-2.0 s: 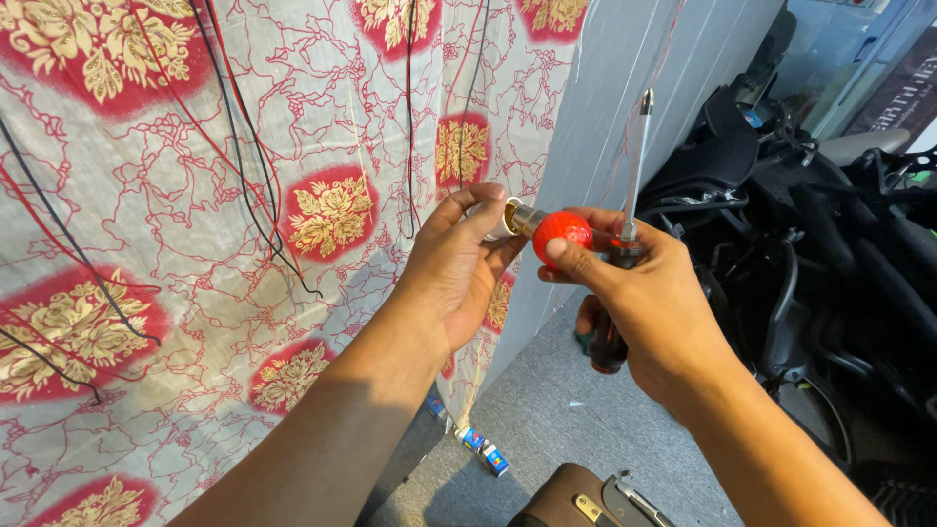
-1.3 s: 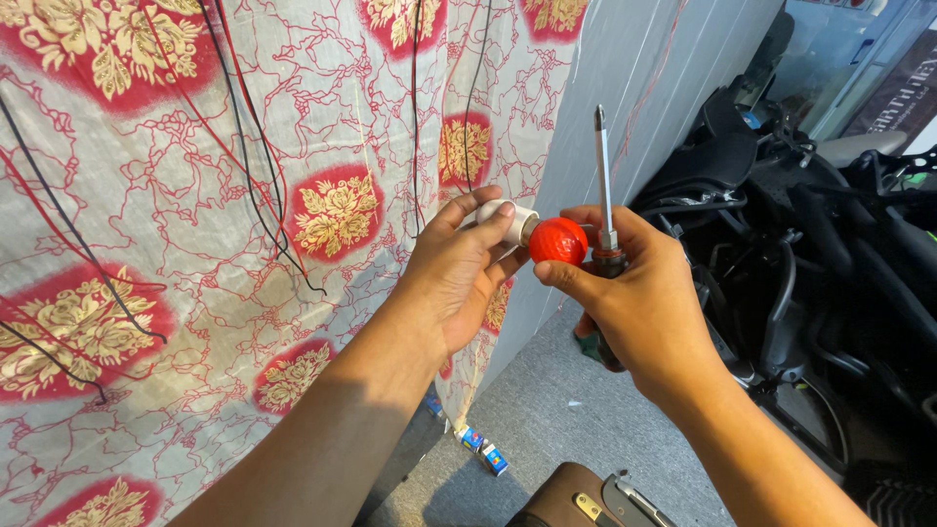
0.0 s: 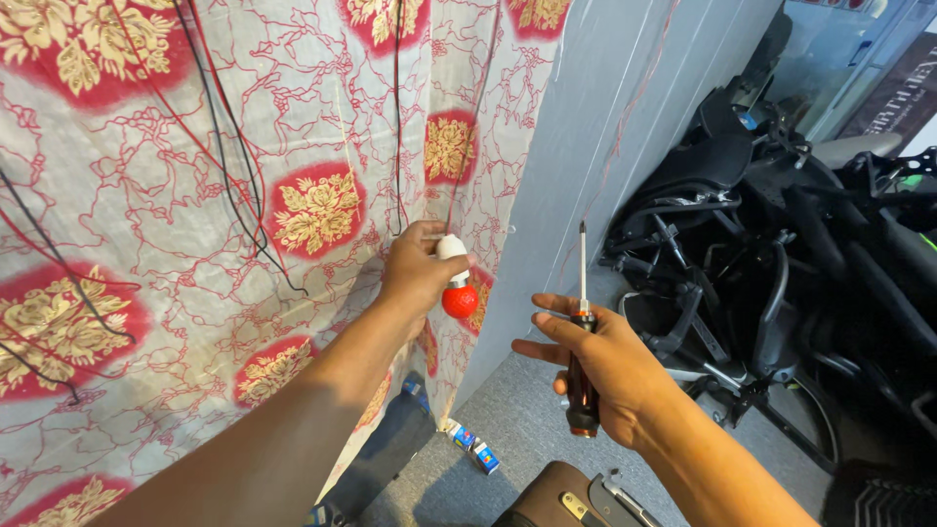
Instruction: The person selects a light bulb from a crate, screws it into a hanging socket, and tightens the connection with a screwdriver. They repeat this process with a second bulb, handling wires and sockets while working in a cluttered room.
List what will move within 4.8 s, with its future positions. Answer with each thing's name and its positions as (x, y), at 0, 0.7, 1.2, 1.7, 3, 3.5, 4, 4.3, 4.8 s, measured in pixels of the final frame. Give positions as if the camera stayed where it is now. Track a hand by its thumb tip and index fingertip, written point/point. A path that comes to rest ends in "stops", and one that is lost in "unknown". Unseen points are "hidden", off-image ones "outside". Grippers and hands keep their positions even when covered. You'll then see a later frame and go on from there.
red light bulb: (460, 300) (487, 284) (543, 279) (549, 267) (585, 202) (594, 193) stops
white bulb socket with cord: (452, 253) (467, 251) (512, 244) (504, 237) (553, 187) (563, 171) (564, 173) (567, 174) (569, 179)
screwdriver with black and red handle: (583, 334) (596, 314) (588, 286) (594, 270) (609, 202) (617, 189) (619, 190) stops
left hand: (473, 259)/(450, 227) (480, 233)/(471, 240) (512, 223)/(519, 236) (502, 229)/(507, 230) (527, 166)/(533, 224) (584, 179)/(546, 161) (586, 182)/(544, 163) (593, 190)/(546, 160) (591, 200)/(548, 163)
right hand: (539, 314)/(533, 305) (555, 301)/(545, 299) (553, 268)/(531, 271) (554, 264)/(535, 262) (550, 221)/(555, 187) (560, 201)/(556, 170) (560, 200)/(552, 166) stops

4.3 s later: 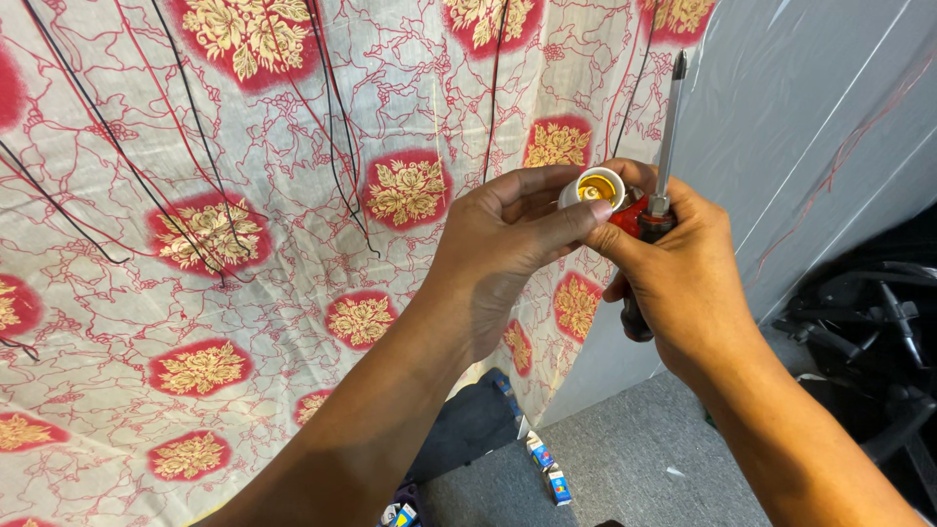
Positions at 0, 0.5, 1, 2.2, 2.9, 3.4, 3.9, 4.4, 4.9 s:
red light bulb: (627, 220) (629, 221) (632, 219) (606, 284) (605, 246) (611, 212) (605, 218) (585, 235) (577, 267)
white bulb socket with cord: (594, 193) (594, 198) (596, 195) (570, 211) (536, 200) (535, 199) (545, 202) (529, 214) (531, 233)
screwdriver with black and red handle: (656, 222) (655, 226) (657, 228) (644, 268) (649, 262) (677, 236) (672, 239) (644, 252) (636, 289)
left hand: (598, 210)/(584, 177) (594, 220)/(584, 179) (553, 188)/(569, 201) (574, 221)/(563, 190) (501, 178)/(523, 188) (504, 185)/(524, 192) (517, 178)/(535, 191) (534, 199)/(538, 200) (533, 217)/(537, 206)
right hand: (582, 220)/(595, 186) (578, 220)/(593, 180) (584, 226)/(595, 187) (600, 228)/(583, 249) (581, 257)/(605, 201) (590, 226)/(608, 185) (580, 253)/(600, 187) (562, 269)/(580, 201) (574, 268)/(571, 250)

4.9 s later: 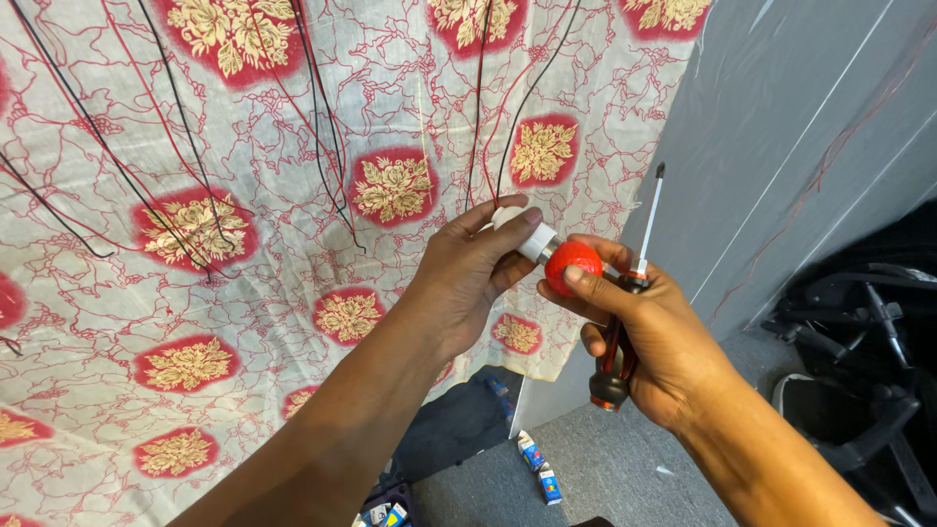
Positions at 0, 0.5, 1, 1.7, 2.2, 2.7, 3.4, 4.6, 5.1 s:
red light bulb: (572, 266) (533, 289) (516, 276) (546, 246) stops
white bulb socket with cord: (526, 233) (523, 248) (515, 237) (547, 221) stops
screwdriver with black and red handle: (631, 288) (638, 305) (666, 306) (613, 359) (493, 413) (414, 472) outside (420, 516) (420, 486)
left hand: (528, 216)/(531, 206) (546, 247)/(532, 225) (538, 248)/(520, 244) (555, 297)/(560, 307) (464, 354)/(475, 362) (384, 411)/(396, 407) (295, 498)/(313, 484) (377, 526)/(379, 524) (408, 509)/(401, 502)
right hand: (569, 267)/(566, 249) (590, 286)/(586, 278) (619, 284)/(614, 286) (571, 333)/(563, 350) (476, 393)/(467, 427) (400, 443)/(392, 481) outside (402, 526)/(407, 524) (407, 501)/(408, 502)

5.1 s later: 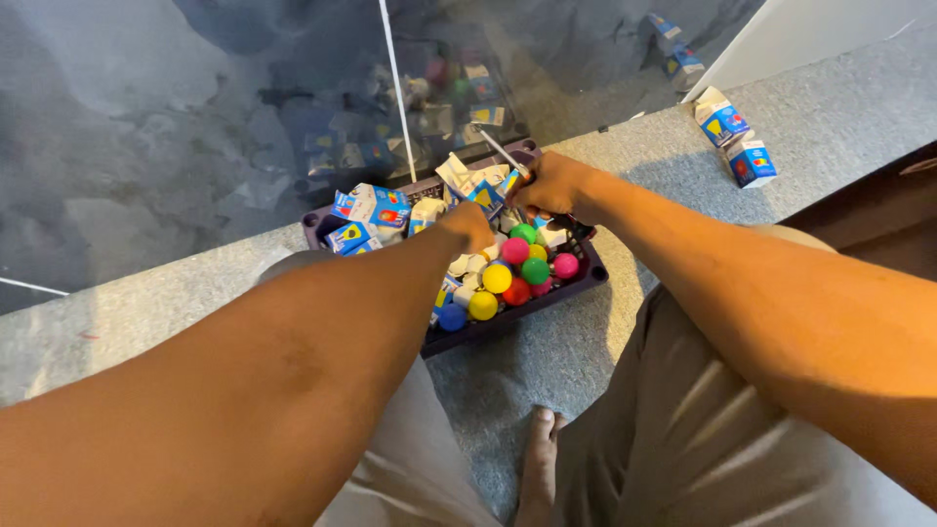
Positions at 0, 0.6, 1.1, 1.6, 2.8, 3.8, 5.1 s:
screwdriver with black and red handle: (536, 183) (530, 198) (534, 188) (553, 203) hidden hidden outside
yellow light bulb: (496, 277) (496, 277) (506, 273) (514, 249) hidden hidden hidden
left hand: (489, 241)/(476, 234) (482, 236)/(486, 227) (523, 242)/(506, 234) (530, 254)/(500, 217) unknown
right hand: (512, 205)/(512, 208) (514, 224)/(504, 217) stops

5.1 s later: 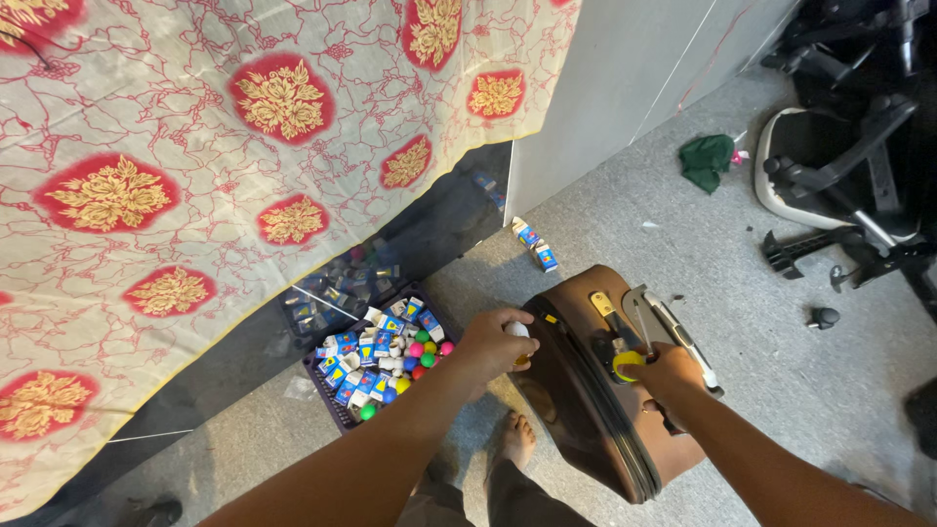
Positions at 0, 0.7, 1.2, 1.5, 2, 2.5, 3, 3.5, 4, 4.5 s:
screwdriver with black and red handle: (654, 366) (653, 352) (572, 295) (535, 245) (444, 233) (349, 245) (303, 281) (350, 338) (490, 352) (680, 404)
white socket cap: (515, 331) (517, 328) (502, 259) (463, 217) (363, 192) (230, 208) (213, 238) (291, 336) (409, 339) (494, 348)
white socket body with brass insert: (521, 356) (523, 350) (515, 278) (479, 238) (383, 215) (279, 227) (231, 243) (307, 312) (446, 325) (647, 381)
left hand: (538, 346)/(534, 323) (533, 333)/(534, 318) (504, 261)/(511, 239) (450, 207)/(469, 194) (338, 183)/(370, 166) (182, 191)/(236, 189) (166, 226)/(218, 211) (304, 297)/(326, 296) (435, 311)/(446, 312) (515, 323)/(523, 322)
right hand: (620, 371)/(631, 356) (624, 355)/(645, 355) (541, 261)/(522, 284) (493, 215)/(479, 238) (394, 196)/(393, 225) (266, 247)/(287, 205) (233, 252)/(252, 246) (283, 326)/(311, 301) (435, 340)/(446, 324) (636, 386)/(646, 387)

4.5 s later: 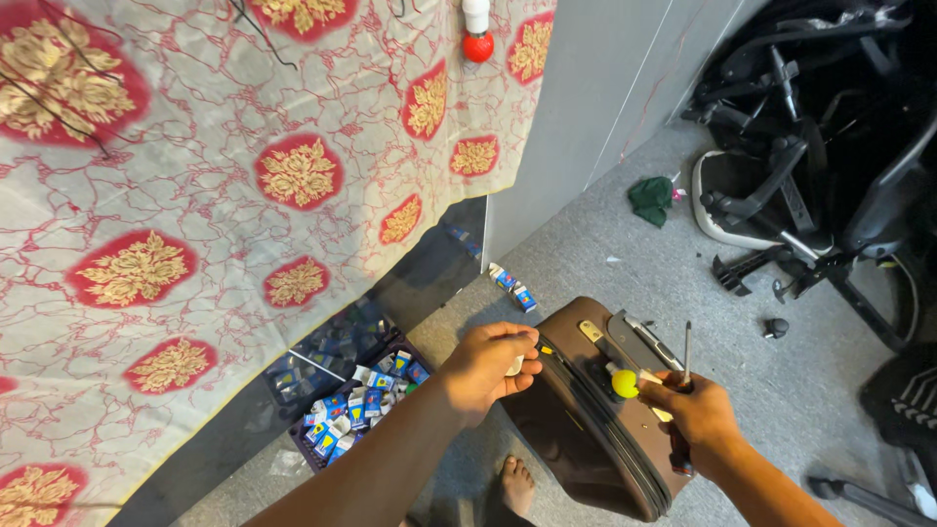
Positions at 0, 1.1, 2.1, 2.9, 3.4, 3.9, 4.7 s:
screwdriver with black and red handle: (684, 395) (668, 401) (502, 281) (479, 251) (500, 204) (546, 121) (546, 96)
white socket cap: (514, 365) (523, 377) (445, 237) (417, 204) (445, 160) (490, 78) (481, 58)
white socket body with brass insert: (651, 379) (640, 407) hidden hidden hidden hidden hidden
left hand: (531, 338)/(537, 337) (540, 356)/(541, 355) (445, 236)/(446, 214) (398, 206)/(412, 187) (382, 99)/(402, 96) (448, 16)/(464, 8) (448, 9)/(451, 16)
right hand: (642, 384)/(650, 385) (639, 406)/(666, 399) (460, 226)/(454, 253) (440, 200)/(435, 203) (461, 148)/(460, 164) (507, 71)/(508, 83) (491, 47)/(488, 53)

